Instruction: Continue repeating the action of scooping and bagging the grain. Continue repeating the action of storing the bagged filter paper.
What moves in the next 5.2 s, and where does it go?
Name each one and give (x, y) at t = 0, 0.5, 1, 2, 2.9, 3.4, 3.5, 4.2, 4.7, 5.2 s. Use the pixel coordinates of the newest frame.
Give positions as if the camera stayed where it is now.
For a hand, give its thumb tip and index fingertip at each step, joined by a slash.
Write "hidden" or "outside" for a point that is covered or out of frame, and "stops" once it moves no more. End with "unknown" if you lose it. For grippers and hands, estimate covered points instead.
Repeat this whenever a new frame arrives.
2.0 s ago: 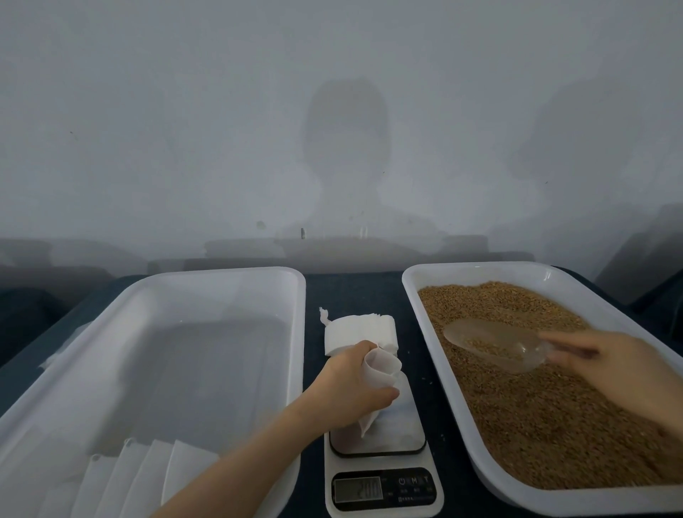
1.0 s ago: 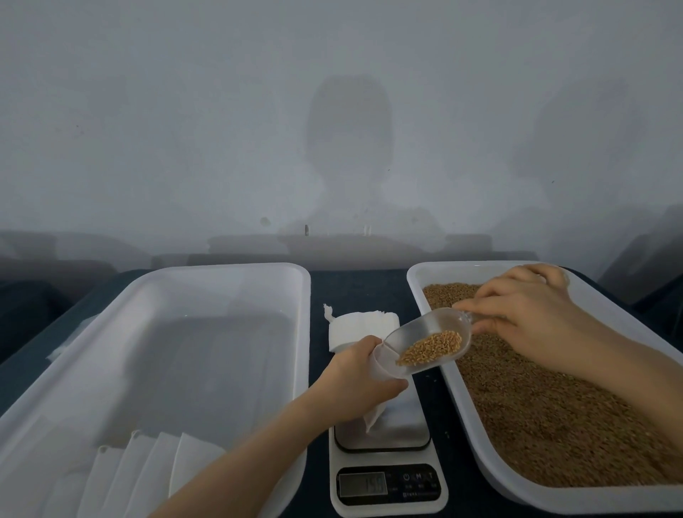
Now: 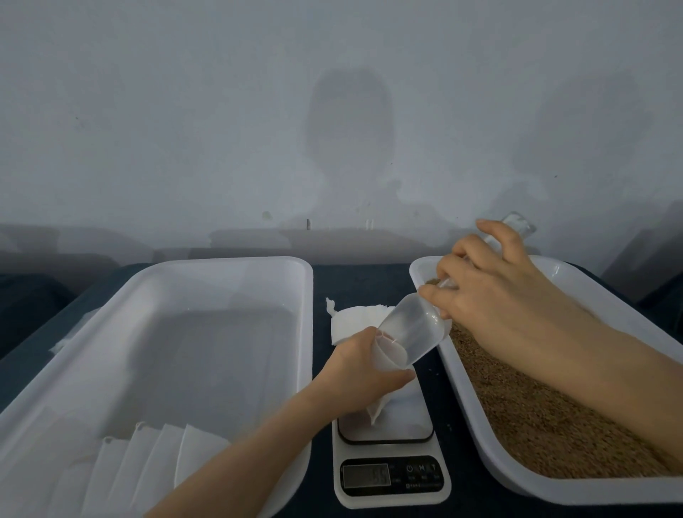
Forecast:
clear plastic scoop: (432, 313) (435, 318) (436, 318) (513, 340) (523, 347) stops
white filter paper bag: (384, 379) (385, 380) (385, 380) (386, 377) (389, 373) (390, 356) (388, 358) (385, 370) stops
left hand: (415, 368)/(391, 335) (416, 368)/(392, 333) (416, 369)/(391, 333) (412, 368)/(393, 336) (377, 360)/(386, 336) (362, 334)/(359, 339) (360, 336)/(358, 340) (371, 358)/(367, 349) stops
right hand: (482, 289)/(445, 284) (481, 303)/(445, 285) (487, 313)/(447, 289) (527, 336)/(540, 356) (395, 355)/(395, 360) (411, 332)/(399, 306) (410, 334)/(397, 308) (407, 351)/(396, 326) stops

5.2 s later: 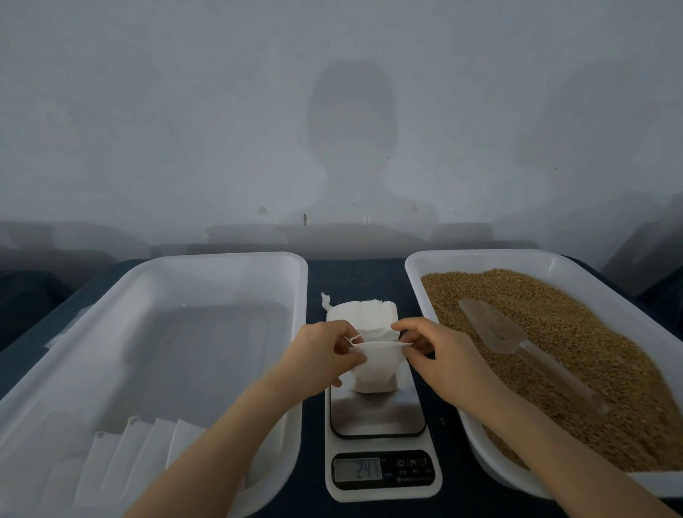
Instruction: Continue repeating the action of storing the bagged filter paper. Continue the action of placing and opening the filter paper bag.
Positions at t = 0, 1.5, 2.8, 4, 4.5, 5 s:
white filter paper bag: (377, 365) (382, 363) (232, 419) stops
white filter paper bag: hidden hidden hidden (328, 265) (380, 341) (394, 342)
left hand: (364, 351)/(360, 342) (380, 349)/(372, 368) (311, 311)/(312, 305) (313, 265)/(311, 269) (368, 350)/(362, 344) (395, 348)/(400, 345)
right hand: (402, 345)/(389, 322) (386, 353)/(390, 352) (428, 313)/(417, 310) (434, 312)/(420, 308) (402, 332)/(391, 336) (393, 336)/(396, 343)

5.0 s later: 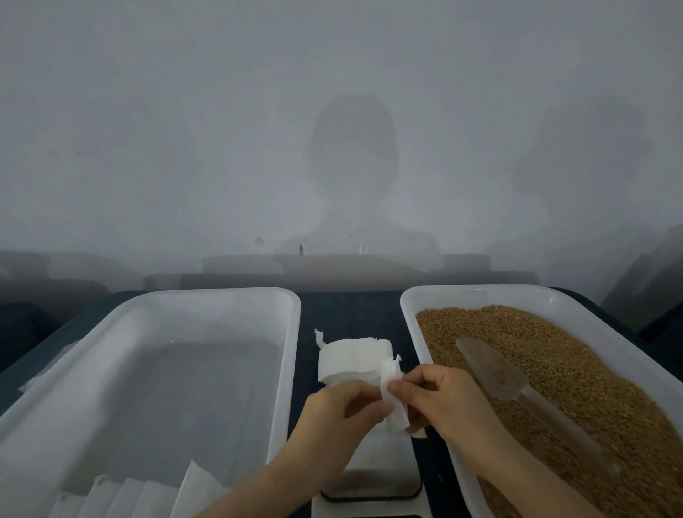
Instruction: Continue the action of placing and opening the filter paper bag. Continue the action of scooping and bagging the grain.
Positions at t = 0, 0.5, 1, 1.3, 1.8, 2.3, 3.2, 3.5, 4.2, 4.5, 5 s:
clear plastic scoop: (518, 388) (518, 388) (518, 388) (518, 388) (518, 388) (518, 388) (514, 385) (522, 375) (516, 339) (490, 333) (487, 346)
white filter paper bag: (386, 393) (385, 399) (379, 400) (381, 400) (374, 394) (387, 395) (379, 426) stops
left hand: (387, 400)/(392, 397) (375, 379)/(387, 389) (368, 390)/(368, 402) (381, 391)/(373, 403) (356, 366)/(349, 349) (424, 449)/(406, 355) (405, 445)/(389, 386) stops
right hand: (385, 386)/(389, 394) (377, 392)/(391, 403) (382, 394)/(388, 397) (391, 398)/(374, 394) (383, 386)/(380, 400) (396, 390)/(392, 411) (524, 407)/(541, 399) (532, 381)/(548, 390) (527, 340)/(533, 354) (501, 339)/(497, 333) (510, 361)/(498, 346)

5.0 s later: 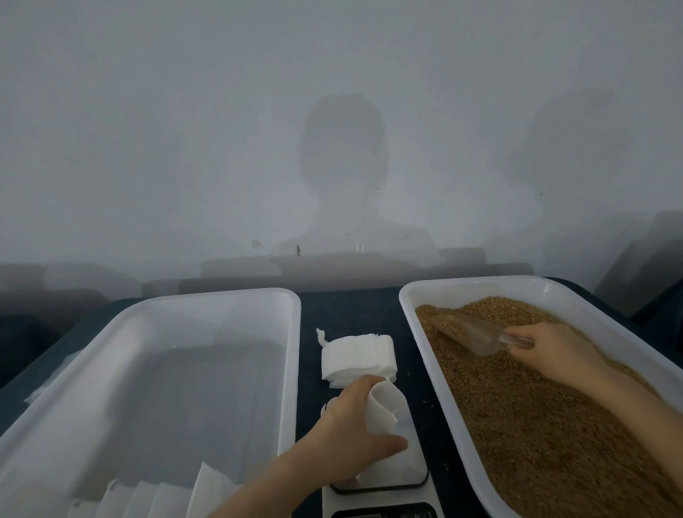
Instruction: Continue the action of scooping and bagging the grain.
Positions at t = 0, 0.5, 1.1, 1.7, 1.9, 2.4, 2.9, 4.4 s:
clear plastic scoop: (486, 336) (518, 352) (495, 359) (458, 376) (453, 377) (447, 378) (445, 373) (430, 367)
white filter paper bag: (383, 414) (383, 414) (384, 415) (386, 424) (387, 427) (381, 430) (376, 434) (379, 418)
left hand: (409, 436)/(390, 379) (406, 436)/(391, 378) (411, 436)/(395, 374) (415, 437)/(393, 378) (420, 439)/(395, 380) (422, 428)/(401, 386) (419, 423)/(400, 384) (410, 415)/(386, 374)
right hand: (509, 350)/(496, 336) (541, 367)/(530, 352) (537, 372)/(511, 343) (491, 360)/(463, 353) (483, 358)/(455, 352) (471, 352)/(448, 348) (464, 344)/(441, 337) (484, 352)/(456, 340)

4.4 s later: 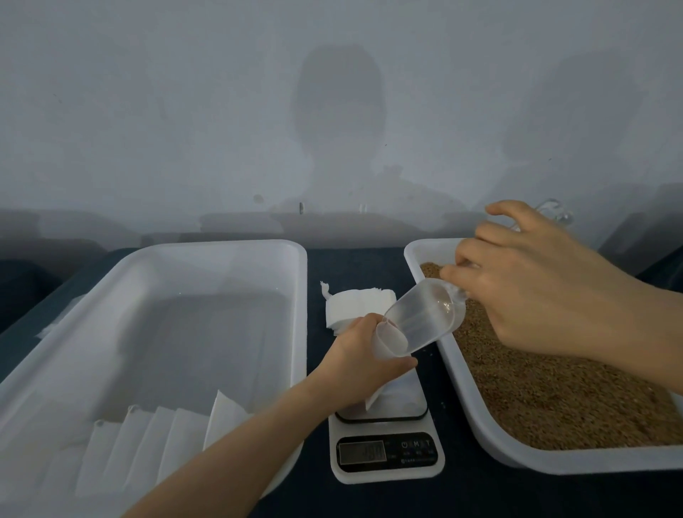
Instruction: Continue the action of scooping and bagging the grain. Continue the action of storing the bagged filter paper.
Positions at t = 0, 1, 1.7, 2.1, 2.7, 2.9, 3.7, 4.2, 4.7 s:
clear plastic scoop: (443, 304) (480, 256) (509, 325) stops
white filter paper bag: (385, 358) (384, 356) (383, 357) (382, 361) (395, 344) (386, 347) (385, 360) stops
left hand: (415, 355)/(392, 319) (409, 349)/(392, 321) (404, 346)/(390, 322) (392, 358)/(391, 322) (379, 322)/(372, 326) (372, 321)/(367, 324) (377, 339)/(379, 332) stops
right hand: (496, 292)/(468, 283) (513, 278)/(508, 274) (444, 326)/(435, 297) (386, 347)/(387, 348) (411, 316)/(406, 295) (396, 340)/(394, 323) (403, 335)/(397, 334) stops

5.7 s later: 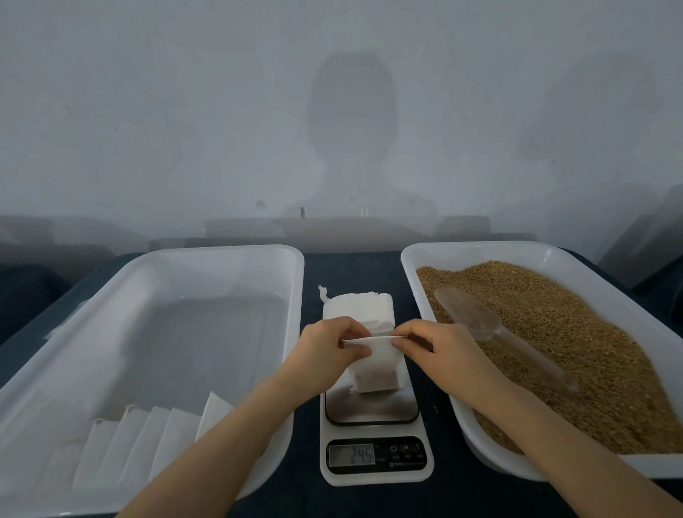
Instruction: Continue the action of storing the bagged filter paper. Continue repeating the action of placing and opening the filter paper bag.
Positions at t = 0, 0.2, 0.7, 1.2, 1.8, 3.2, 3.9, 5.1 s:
white filter paper bag: (375, 364) (375, 365) (375, 365) (376, 365) (208, 317) (241, 381) stops
white filter paper bag: hidden hidden hidden hidden hidden (370, 304) (369, 294) (399, 373)
left hand: (370, 345)/(371, 335) (370, 345)/(371, 335) (371, 346)/(372, 336) (375, 349)/(377, 339) (207, 293)/(216, 309) (347, 320)/(344, 315) (353, 292)/(363, 288) (394, 340)/(403, 351)
right hand: (394, 339)/(388, 337) (394, 339)/(387, 338) (394, 341)/(388, 340) (392, 341)/(385, 340) (418, 310)/(401, 306) (435, 305)/(421, 299) (399, 317)/(385, 326) (379, 352)/(379, 323)

